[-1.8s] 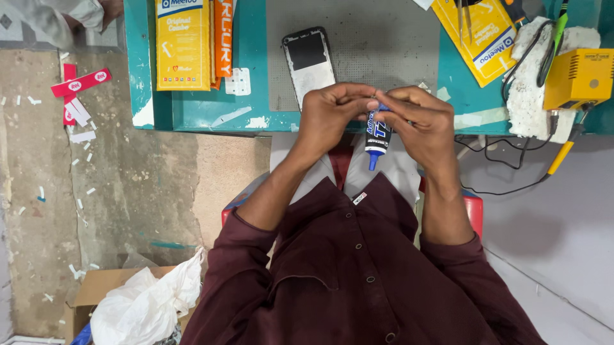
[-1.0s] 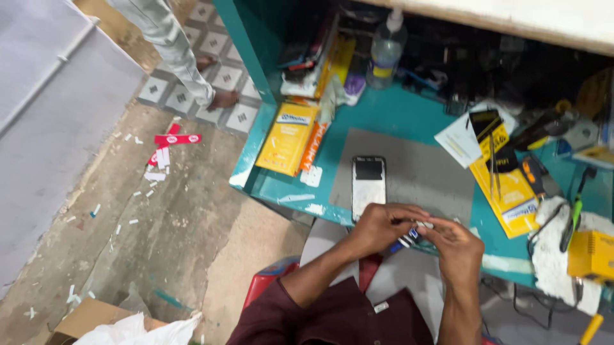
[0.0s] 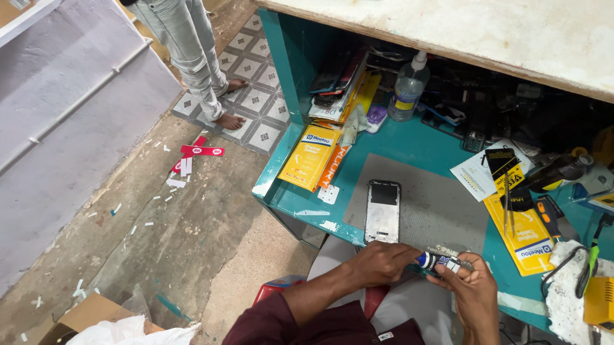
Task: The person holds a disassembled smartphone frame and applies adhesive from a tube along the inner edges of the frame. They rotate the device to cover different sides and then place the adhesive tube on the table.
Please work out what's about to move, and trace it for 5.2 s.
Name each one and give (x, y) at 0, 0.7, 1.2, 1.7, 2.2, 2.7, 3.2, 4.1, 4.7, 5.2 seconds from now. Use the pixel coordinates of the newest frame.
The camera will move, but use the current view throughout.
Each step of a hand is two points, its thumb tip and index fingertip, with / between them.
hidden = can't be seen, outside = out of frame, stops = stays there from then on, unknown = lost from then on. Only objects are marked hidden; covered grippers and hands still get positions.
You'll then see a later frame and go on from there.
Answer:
smartphone frame: (383, 212) (383, 212) (383, 212) (383, 212) (385, 215) (393, 216) (400, 219) (397, 222) stops
black adhesive tube with blue nozzle: (439, 262) (447, 262) (451, 248) (457, 259) (408, 224) (420, 226) (451, 211) (437, 201) (434, 205) (431, 206)
small blue tube cap: hidden (424, 258) (418, 232) hidden hidden hidden hidden hidden hidden hidden
left hand: (405, 258)/(419, 251) (421, 262)/(427, 254) (418, 229)/(410, 236) unknown
right hand: (441, 263)/(454, 251) (446, 265)/(454, 251) (452, 245)/(462, 239) (456, 259)/(468, 257) (407, 226)/(416, 223) (419, 226)/(425, 226) (447, 206)/(455, 199) (433, 202)/(440, 198) (430, 206)/(437, 201) (428, 207)/(434, 202)

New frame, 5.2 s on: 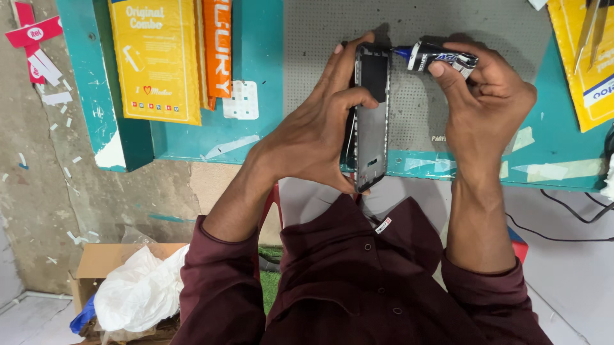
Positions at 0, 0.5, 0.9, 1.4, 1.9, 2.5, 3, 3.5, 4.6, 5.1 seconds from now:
black adhesive tube with blue nozzle: (439, 59) (436, 58) (438, 59) (438, 59) (437, 62) (433, 65) (433, 64) (437, 66) (445, 72) (450, 74)
left hand: (369, 199)/(370, 99) (368, 199)/(367, 99) (368, 199)/(368, 99) (369, 197)/(368, 98) (367, 198)/(369, 100) (369, 198)/(372, 97) (368, 195)/(379, 90) (363, 194)/(380, 67) (364, 184)/(382, 61) (369, 185)/(389, 60)
right hand: (433, 64)/(446, 46) (428, 62)/(444, 45) (430, 63)/(446, 45) (432, 63)/(446, 44) (432, 67)/(447, 49) (426, 67)/(442, 50) (428, 67)/(441, 53) (431, 67)/(449, 54) (444, 75)/(459, 58) (450, 76)/(462, 63)

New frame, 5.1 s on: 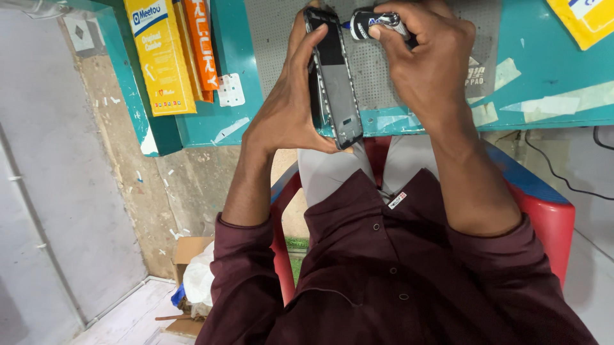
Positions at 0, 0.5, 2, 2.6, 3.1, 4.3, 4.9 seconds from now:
black adhesive tube with blue nozzle: (375, 25) (382, 27) (381, 37) (380, 39) (380, 40) (380, 54) (383, 66)
right hand: (379, 28)/(380, 11) (383, 28)/(383, 13) (381, 40)/(387, 31) (382, 38)/(401, 56) (384, 41)/(406, 65) (385, 54)/(388, 48) (386, 62)/(387, 57)

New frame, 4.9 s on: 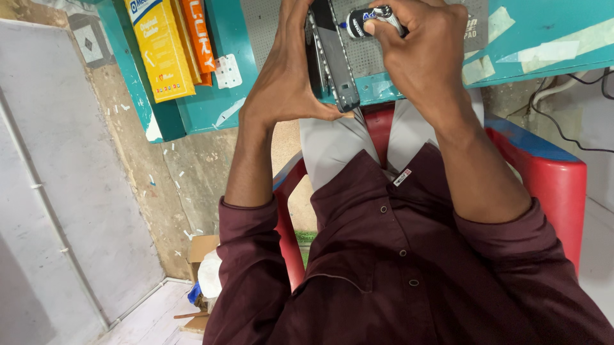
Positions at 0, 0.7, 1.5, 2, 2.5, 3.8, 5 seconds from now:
black adhesive tube with blue nozzle: (371, 22) (375, 38) (375, 38) (375, 39) (377, 43) (377, 52) (381, 57)
left hand: (351, 116)/outside (349, 114)/outside (348, 115)/outside (346, 115)/outside (348, 113)/outside (346, 113)/(298, 1) (341, 106)/(305, 7)
right hand: (374, 19)/(374, 11) (378, 37)/(375, 25) (381, 36)/(377, 30) (380, 38)/(377, 32) (381, 43)/(379, 33) (381, 49)/(378, 40) (384, 57)/(384, 47)

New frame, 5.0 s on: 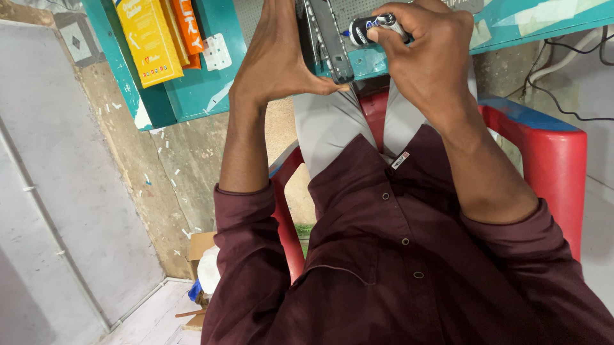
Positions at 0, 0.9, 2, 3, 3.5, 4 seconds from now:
black adhesive tube with blue nozzle: (373, 29) (378, 37) (380, 43) (382, 53) (384, 61) (385, 66)
left hand: (336, 88)/outside (334, 86)/outside (334, 86)/outside (334, 86)/outside (331, 85)/outside (333, 87)/(299, 1)
right hand: (377, 29)/(376, 17) (379, 38)/(381, 24) (381, 44)/(384, 30) (384, 54)/(385, 37) (383, 61)/(388, 46) (383, 64)/(388, 50)

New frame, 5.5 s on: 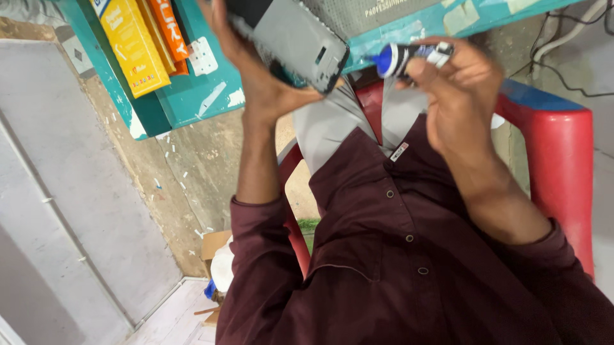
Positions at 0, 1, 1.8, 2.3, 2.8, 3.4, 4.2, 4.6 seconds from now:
smartphone frame: (286, 34) (233, 65) (186, 43) (205, 17) (205, 18) (204, 12) stops
black adhesive tube with blue nozzle: (413, 58) (351, 57) (319, 29) outside outside stops
left hand: (335, 83)/(223, 13) (257, 155)/(153, 128) (219, 102)/(139, 86) (229, 65)/(172, 38) (225, 66)/(168, 40) (222, 64)/(160, 33) (224, 60)/(153, 24) (227, 62)/(155, 26)
right hand: (412, 64)/(413, 51) (355, 45)/(343, 34) (321, 20)/(312, 10) outside outside stops

